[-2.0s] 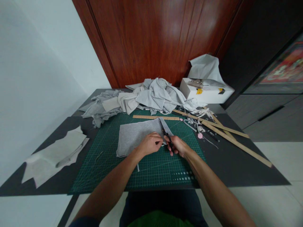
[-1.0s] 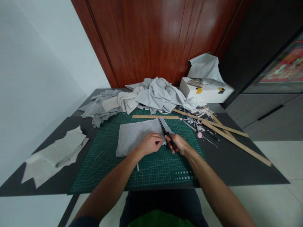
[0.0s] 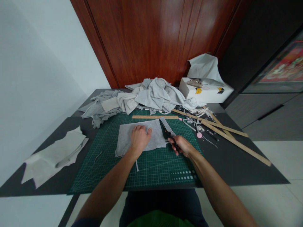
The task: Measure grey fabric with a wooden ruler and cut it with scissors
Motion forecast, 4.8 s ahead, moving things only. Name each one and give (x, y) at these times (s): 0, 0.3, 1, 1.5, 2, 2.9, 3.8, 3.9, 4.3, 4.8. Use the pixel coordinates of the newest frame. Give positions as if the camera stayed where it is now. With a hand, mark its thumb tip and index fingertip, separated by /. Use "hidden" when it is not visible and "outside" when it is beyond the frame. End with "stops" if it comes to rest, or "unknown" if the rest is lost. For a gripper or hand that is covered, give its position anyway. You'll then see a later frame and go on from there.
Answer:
black scissors: (169, 136) (171, 136) (166, 131) (168, 130) (167, 131) (165, 135) (168, 136) (169, 137) (170, 140) (171, 145)
grey fabric rectangle: (140, 137) (140, 137) (141, 135) (143, 141) (143, 142) (144, 134) (139, 129) stops
left hand: (150, 129)/(147, 131) (152, 132)/(143, 129) (152, 137)/(148, 127) (146, 146)/(152, 135) (145, 123)/(147, 121) (142, 116)/(143, 112) (154, 135)/(153, 130) (157, 137)/(155, 135) (157, 137)/(156, 140) (158, 136)/(156, 139)
right hand: (168, 139)/(172, 145) (168, 138)/(173, 144) (163, 137)/(165, 139) (165, 133)/(168, 138) (164, 136)/(169, 141) (165, 138)/(170, 144) (168, 137)/(170, 144) (168, 138)/(170, 146) (170, 142)/(172, 151) (172, 146)/(173, 157)

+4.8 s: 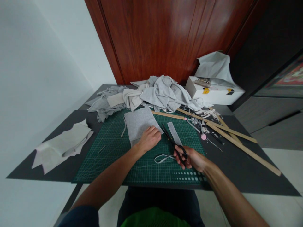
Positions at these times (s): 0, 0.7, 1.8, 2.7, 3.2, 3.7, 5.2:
right hand: (174, 145)/(174, 156) (176, 150)/(176, 162) (171, 147)/(174, 159) (172, 149)/(176, 160) (171, 154)/(176, 161) (171, 153)/(176, 161) (168, 149)/(174, 157)

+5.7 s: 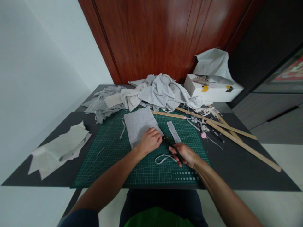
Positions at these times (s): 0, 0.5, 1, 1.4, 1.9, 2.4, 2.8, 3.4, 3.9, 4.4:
black scissors: (170, 144) (169, 143) (168, 141) (167, 140) (166, 138) (165, 136) (165, 135) (163, 133) stops
left hand: (161, 136)/(160, 140) (160, 136)/(160, 140) (160, 136)/(160, 140) (160, 136)/(160, 140) (160, 136)/(160, 140) (159, 137)/(159, 141) (159, 137)/(159, 140) (157, 135)/(159, 138) (156, 134)/(157, 136) (156, 132)/(156, 135)
right hand: (168, 148)/(173, 155) (167, 147)/(171, 153) (165, 146)/(170, 151) (164, 143)/(169, 149) (163, 141)/(168, 147) (161, 139)/(166, 146) (160, 137)/(166, 144) (160, 136)/(165, 143) stops

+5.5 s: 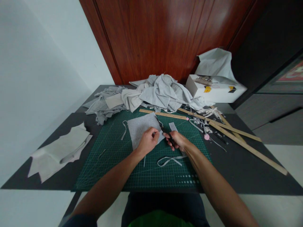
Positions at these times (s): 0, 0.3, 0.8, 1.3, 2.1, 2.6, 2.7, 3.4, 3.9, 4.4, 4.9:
black scissors: (165, 131) (165, 131) (164, 131) (164, 130) (164, 130) (171, 132) (174, 133) (182, 132) (182, 132) (185, 134) (185, 134)
grey fabric rectangle: (144, 132) (145, 132) (144, 133) (144, 133) (145, 134) (149, 141) stops
thin grey fabric strip: (161, 125) (161, 126) (161, 125) (161, 125) (162, 125) (163, 127) (163, 127) (163, 127) (164, 128) (163, 128) (162, 132)
left hand: (158, 132)/(159, 135) (158, 132)/(159, 135) (158, 133)/(159, 135) (158, 133)/(159, 135) (158, 135)/(161, 137) (159, 135)/(161, 138) (159, 137)/(161, 135) (159, 135)/(162, 132) (163, 128)/(164, 131) (158, 127)/(162, 129) (128, 129)/(129, 126)
right hand: (162, 134)/(167, 141) (161, 134)/(167, 141) (161, 134)/(166, 140) (161, 133)/(165, 139) (162, 132)/(165, 137) (172, 140)/(177, 145) (176, 141)/(180, 145) (186, 138)/(188, 135) (188, 138)/(187, 134) (164, 129)/(161, 128) (165, 133)/(159, 131)

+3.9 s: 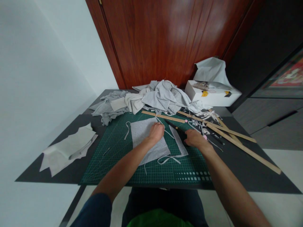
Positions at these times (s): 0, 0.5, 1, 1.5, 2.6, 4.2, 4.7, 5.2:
wide grey fabric strip: (178, 141) (178, 141) (178, 141) (178, 141) (169, 134) (177, 129) (199, 125) hidden
long thin grey fabric strip: (167, 159) (167, 159) (167, 159) (167, 159) (166, 134) hidden hidden hidden
thin grey fabric strip: (127, 130) (127, 130) (127, 124) (141, 124) hidden hidden hidden hidden
thin grey fabric strip: (164, 129) (163, 128) (162, 132) (169, 130) (175, 128) hidden hidden hidden
left hand: (163, 129)/(164, 132) (159, 128)/(162, 129) (131, 129)/(131, 127) (144, 131)/(148, 131) (165, 127)/(167, 126) (173, 128)/(175, 127) (194, 126)/(202, 121) (188, 130)/(194, 126)
right hand: (187, 139)/(186, 135) (164, 130)/(161, 129) (165, 134)/(160, 132) (172, 134)/(167, 132) (175, 132)/(171, 130) (178, 127)/(177, 127) (198, 118)/(198, 117) unknown

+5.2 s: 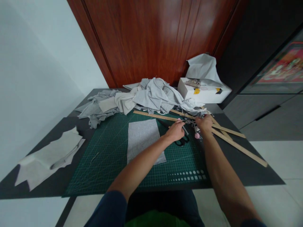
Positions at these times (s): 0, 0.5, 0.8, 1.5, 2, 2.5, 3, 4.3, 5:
black scissors: (179, 139) (179, 139) (179, 139) (179, 139) (179, 139) (179, 139) (179, 139) (169, 137) (159, 153)
grey fabric rectangle: (144, 141) (144, 141) (142, 145) (140, 135) (132, 133) (127, 136) (129, 136) (126, 139) (126, 139)
left hand: (181, 129)/(187, 126) (151, 133)/(155, 132) (143, 140)/(146, 135) (144, 134)/(140, 129) (148, 141)/(151, 132) (148, 141)/(153, 136) (146, 141)/(152, 137) (148, 138)/(151, 135) (151, 140)/(152, 143)

